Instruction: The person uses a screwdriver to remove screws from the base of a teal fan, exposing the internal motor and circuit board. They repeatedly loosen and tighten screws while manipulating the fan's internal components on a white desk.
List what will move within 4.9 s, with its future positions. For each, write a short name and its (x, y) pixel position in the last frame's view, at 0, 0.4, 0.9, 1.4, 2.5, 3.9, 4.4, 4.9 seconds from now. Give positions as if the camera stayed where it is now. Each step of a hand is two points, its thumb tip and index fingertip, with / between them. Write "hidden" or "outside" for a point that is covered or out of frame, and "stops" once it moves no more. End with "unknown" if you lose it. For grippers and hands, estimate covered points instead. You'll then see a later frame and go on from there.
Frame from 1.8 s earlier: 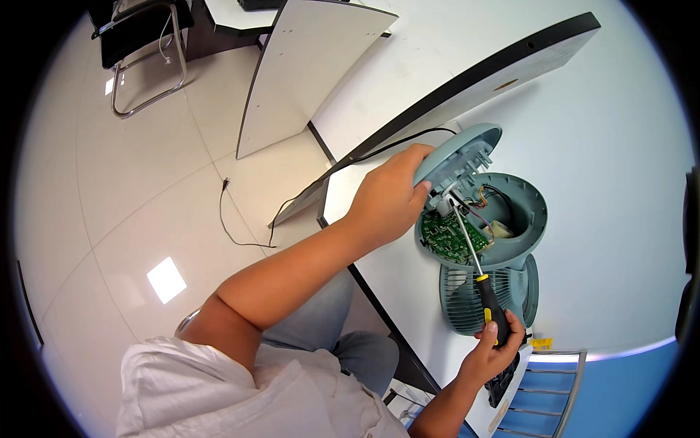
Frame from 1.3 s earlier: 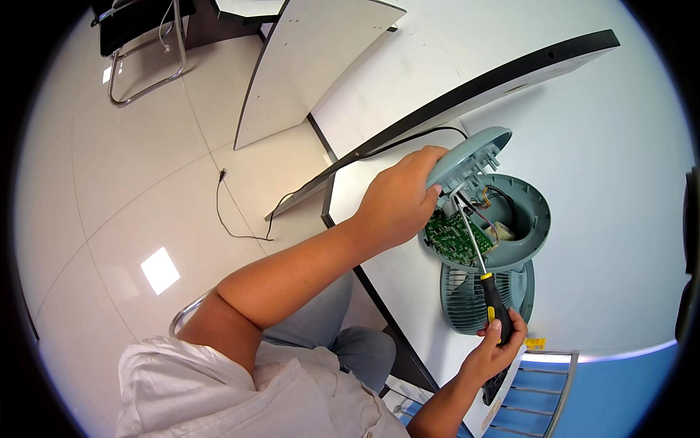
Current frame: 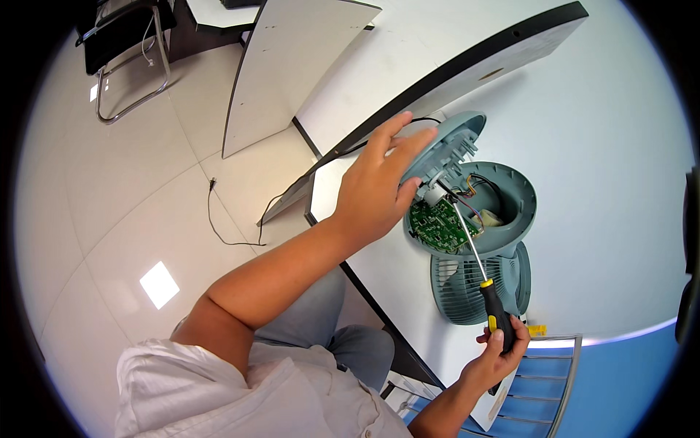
black and yellow screwdriver: (491, 296) (478, 280) (480, 282) (477, 279) (488, 302) (481, 319) (516, 282) (528, 260)
teal fan base cover: (443, 153) (444, 156) (443, 155) (444, 155) (442, 151) (442, 153) (431, 167) (434, 166)
left hand: (413, 180)/(426, 126) (407, 177)/(430, 134) (406, 174)/(433, 133) (403, 173)/(434, 132) (420, 209)/(437, 191) (404, 211)/(422, 211) (410, 168)/(410, 119) (422, 169)/(421, 130)
right hand: (495, 330)/(510, 318) (482, 314)/(496, 304) (484, 316)/(498, 306) (482, 315)/(496, 305) (496, 337)/(511, 324) (480, 351)/(502, 328) (520, 311)/(532, 297) (523, 293)/(510, 263)

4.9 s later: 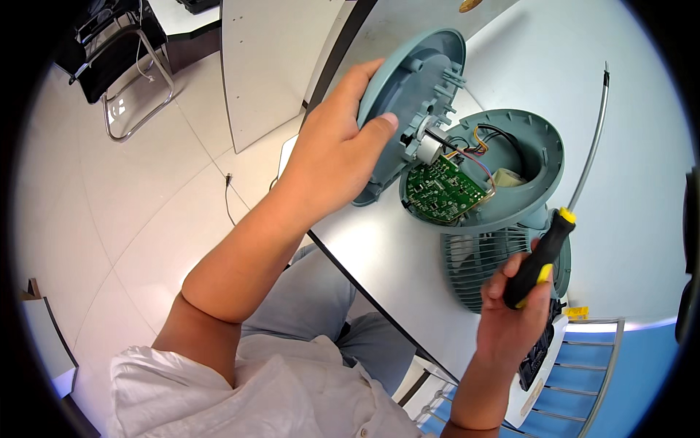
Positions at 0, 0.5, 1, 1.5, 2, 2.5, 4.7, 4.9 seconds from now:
black and yellow screwdriver: (558, 231) (475, 150) (457, 161) (439, 159) (438, 167) (489, 284) hidden hidden
teal fan base cover: (407, 112) (405, 114) (403, 114) (394, 112) (406, 112) (395, 117) (359, 99) (357, 96)
left hand: (386, 117)/(384, 73) (379, 130)/(376, 84) (361, 137)/(369, 87) (345, 136)/(351, 84) (363, 116)/(355, 44) (380, 95)/(446, 60) (358, 62)/(428, 38) (354, 60)/(425, 37)
right hand: (551, 279)/(535, 236) (414, 180)/(435, 157) (400, 181)/(422, 156) (383, 185)/(414, 152) (383, 202)/(413, 162) (448, 331)/(459, 290) unknown

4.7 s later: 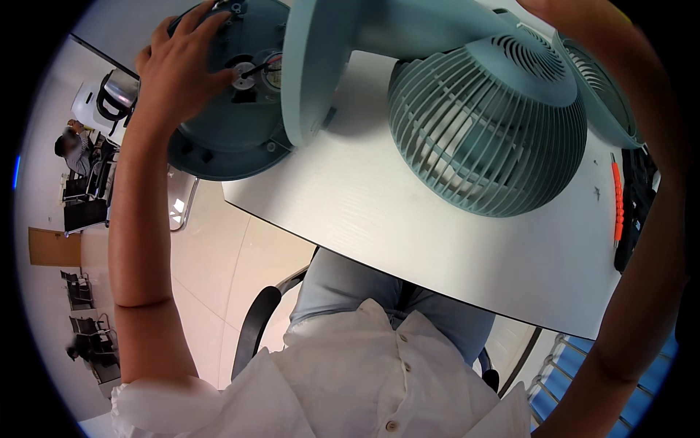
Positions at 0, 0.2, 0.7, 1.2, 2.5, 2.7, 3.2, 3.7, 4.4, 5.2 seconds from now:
teal fan base cover: (232, 93) (230, 92) (239, 84) (240, 82) (230, 84) (223, 84) (215, 83) (217, 81) (235, 88) (234, 88)
left hand: (207, 75)/(220, 13) (207, 76)/(219, 13) (216, 85)/(225, 20) (218, 86)/(225, 20) (236, 71)/(229, 41) (228, 65)/(219, 54) (230, 57)/(221, 44) (228, 67)/(221, 61) (236, 89)/(242, 50) (220, 86)/(234, 30)

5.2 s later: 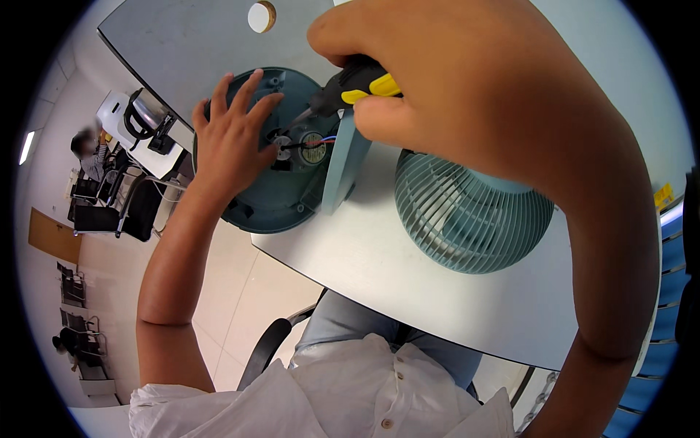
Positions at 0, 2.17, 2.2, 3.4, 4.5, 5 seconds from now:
black and yellow screwdriver: (339, 93) (351, 99) (351, 99) (370, 69) (376, 64) (379, 63)
left hand: (259, 146)/(274, 100) (273, 142)/(288, 105) (273, 141)/(288, 103) (271, 139)/(286, 91) stops
right hand: (394, 106)/(374, 68) (405, 123)/(425, 102) (403, 122)/(423, 102) (422, 68)/(427, 46) (429, 65)/(438, 45) (440, 70)/(441, 45)

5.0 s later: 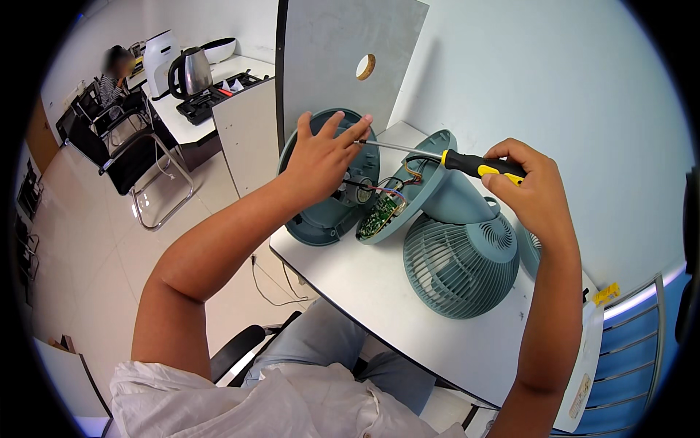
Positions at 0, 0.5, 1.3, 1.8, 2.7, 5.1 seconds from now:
black and yellow screwdriver: (457, 161) (456, 164) (452, 162) (445, 156) (427, 172) hidden
left hand: (327, 166)/(362, 134) (330, 169)/(369, 139) (327, 166)/(360, 134) (329, 164)/(356, 142) (321, 163)/(335, 156) (324, 164)/(334, 154)
right hand: (490, 181)/(492, 166) (486, 179)/(491, 167) (483, 179)/(486, 163) (479, 180)/(479, 157) (459, 179)/(460, 164) unknown

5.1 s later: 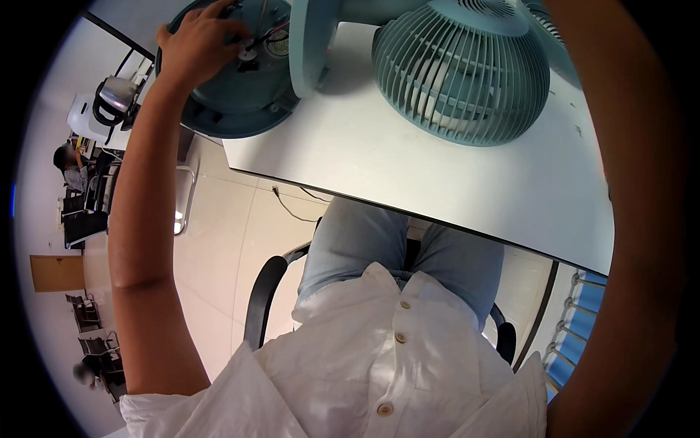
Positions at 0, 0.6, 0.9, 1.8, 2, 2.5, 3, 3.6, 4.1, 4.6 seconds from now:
black and yellow screwdriver: hidden (267, 9) outside outside outside outside outside outside outside outside
left hand: (231, 56)/(238, 40) (223, 50)/(233, 37) (226, 48)/(235, 37) (230, 51)/(240, 39) (230, 52)/(239, 40) (232, 54)/(240, 43) (235, 63)/(244, 55) (234, 73)/(241, 64) stops

